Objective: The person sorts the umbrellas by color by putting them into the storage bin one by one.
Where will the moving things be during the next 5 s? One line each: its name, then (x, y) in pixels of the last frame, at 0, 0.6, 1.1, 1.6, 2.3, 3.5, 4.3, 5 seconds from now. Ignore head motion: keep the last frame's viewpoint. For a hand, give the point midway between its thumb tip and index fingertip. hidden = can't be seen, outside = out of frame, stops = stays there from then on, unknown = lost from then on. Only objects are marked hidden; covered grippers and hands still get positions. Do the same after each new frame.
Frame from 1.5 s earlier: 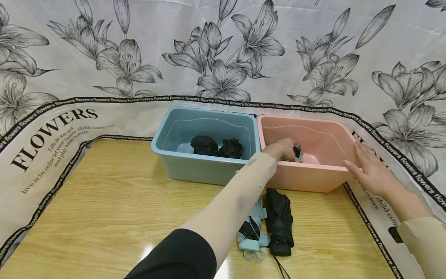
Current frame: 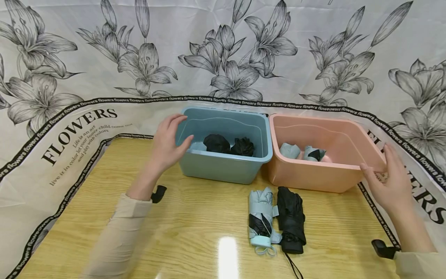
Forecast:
black folded umbrella: (291, 220) (291, 220) (291, 220) (289, 220) (288, 217) (248, 116) (210, 128) (197, 138)
left hand: (199, 127) (190, 136) (191, 136) unknown
right hand: (379, 154) (324, 192) (300, 203) (292, 201) (292, 200) (260, 110) (221, 120) (213, 136)

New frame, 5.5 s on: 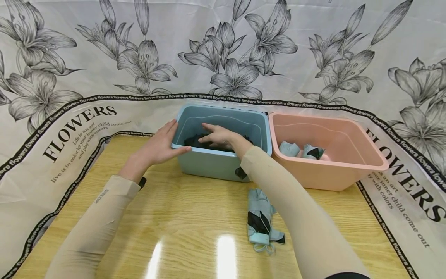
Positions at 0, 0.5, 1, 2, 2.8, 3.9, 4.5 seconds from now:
right hand: (208, 131) (210, 120) (233, 120) (285, 168) (270, 195) (260, 199) (266, 196)

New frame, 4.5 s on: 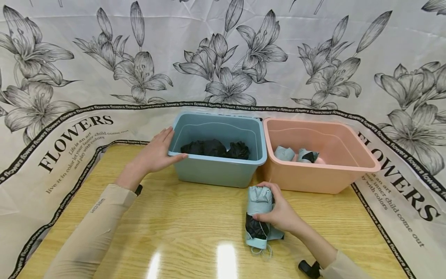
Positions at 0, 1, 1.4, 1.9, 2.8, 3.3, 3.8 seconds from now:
light blue folded umbrella: (259, 217) (298, 173) (331, 149) (349, 137) (329, 153) (321, 154) (316, 155)
right hand: (262, 200) (309, 158) (343, 134) (356, 119) (333, 146) (328, 149) unknown

